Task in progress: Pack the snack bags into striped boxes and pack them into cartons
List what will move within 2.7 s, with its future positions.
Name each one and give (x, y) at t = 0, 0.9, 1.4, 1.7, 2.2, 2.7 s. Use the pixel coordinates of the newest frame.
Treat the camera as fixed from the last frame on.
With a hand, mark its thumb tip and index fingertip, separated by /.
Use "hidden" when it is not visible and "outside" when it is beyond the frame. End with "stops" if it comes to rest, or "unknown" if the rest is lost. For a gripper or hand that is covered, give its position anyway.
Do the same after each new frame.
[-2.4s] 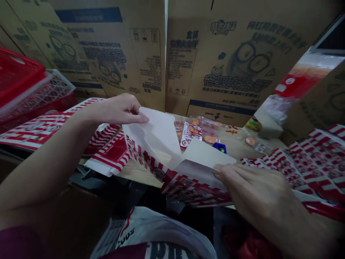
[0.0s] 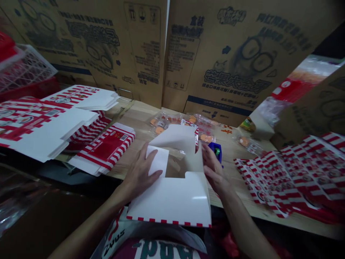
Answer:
striped display carton with white lid: (172, 180) (171, 182) (175, 192) stops
left hand: (158, 168)/(157, 152) (157, 171)/(158, 156) (161, 174)/(162, 158) (162, 175)/(161, 154) (163, 183)/(162, 153) (167, 179)/(163, 154)
right hand: (205, 162)/(203, 143) (180, 173)/(190, 148) (182, 147)/(172, 142) (176, 174)/(170, 151) (178, 185)/(172, 150) (178, 176)/(171, 151)

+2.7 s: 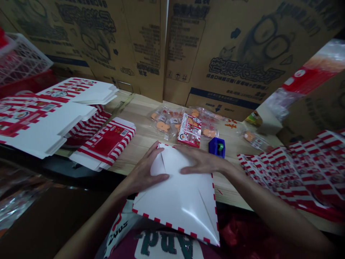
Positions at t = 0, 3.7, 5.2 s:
striped display carton with white lid: (178, 191) (164, 147) (164, 147)
stack of red striped snack boxes: (327, 164) outside (236, 192)
left hand: (167, 176)/(163, 150) outside (237, 196)/(222, 180)
right hand: (179, 173)/(172, 147) outside unknown

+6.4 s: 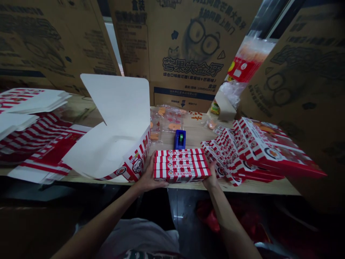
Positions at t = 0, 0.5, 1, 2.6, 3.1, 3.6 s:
striped display carton with white lid: (114, 144) (114, 144) (114, 144) (114, 144) (114, 144) (114, 157)
stack of red striped snack boxes: (181, 165) (181, 165) (178, 164) (177, 168) (178, 124) hidden
left hand: (167, 185)/(155, 151) (167, 182)/(155, 152) (167, 179)/(158, 153) (170, 186)/(160, 154) (130, 198)/(138, 199) (100, 178)/(129, 180)
right hand: (214, 159)/(197, 152) (214, 158)/(195, 151) (194, 180)/(194, 144) (190, 177)/(183, 154) (188, 153)/(192, 110) unknown

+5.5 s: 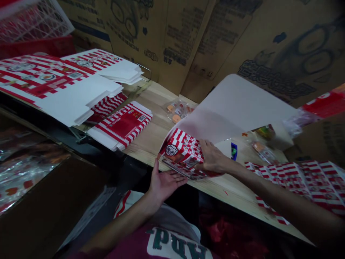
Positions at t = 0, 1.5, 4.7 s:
striped display carton with white lid: (199, 147) (208, 145) (198, 138)
left hand: (157, 158)/(181, 169) (171, 148)/(171, 144) unknown
right hand: (195, 166)/(196, 146) (191, 164)/(193, 142) (190, 134)/(190, 139)

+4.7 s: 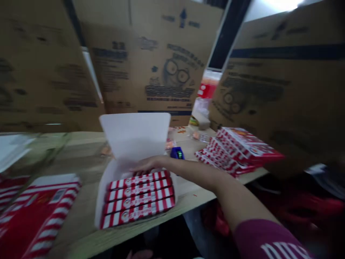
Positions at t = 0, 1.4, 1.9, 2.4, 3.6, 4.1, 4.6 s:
stack of red striped snack boxes: (247, 146) (248, 147) (251, 154) (248, 198) (203, 181) stops
right hand: (130, 173)/(136, 176) (271, 154)/(262, 163) (282, 163)/(275, 164) unknown

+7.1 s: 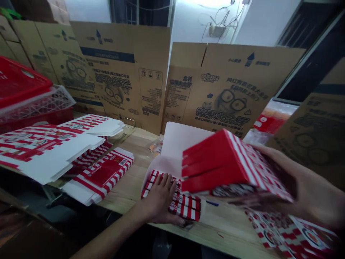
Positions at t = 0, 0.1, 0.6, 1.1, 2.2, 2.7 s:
striped display carton with white lid: (174, 183) (174, 190) (175, 186) (174, 185) (176, 180) (172, 173)
stack of red striped snack boxes: (234, 169) (200, 159) (179, 164) (174, 161) (173, 173) (175, 174)
left hand: (185, 225)/(178, 184) (185, 226)/(179, 186) (186, 224)/(176, 184) (184, 230)/(175, 185) (180, 227)/(175, 188) (170, 216)/(171, 194)
right hand: (245, 192)/(235, 142) (223, 182)/(211, 137) (186, 163)/(173, 148) (179, 162)/(173, 149) (178, 187)/(175, 161) (161, 174)/(161, 162)

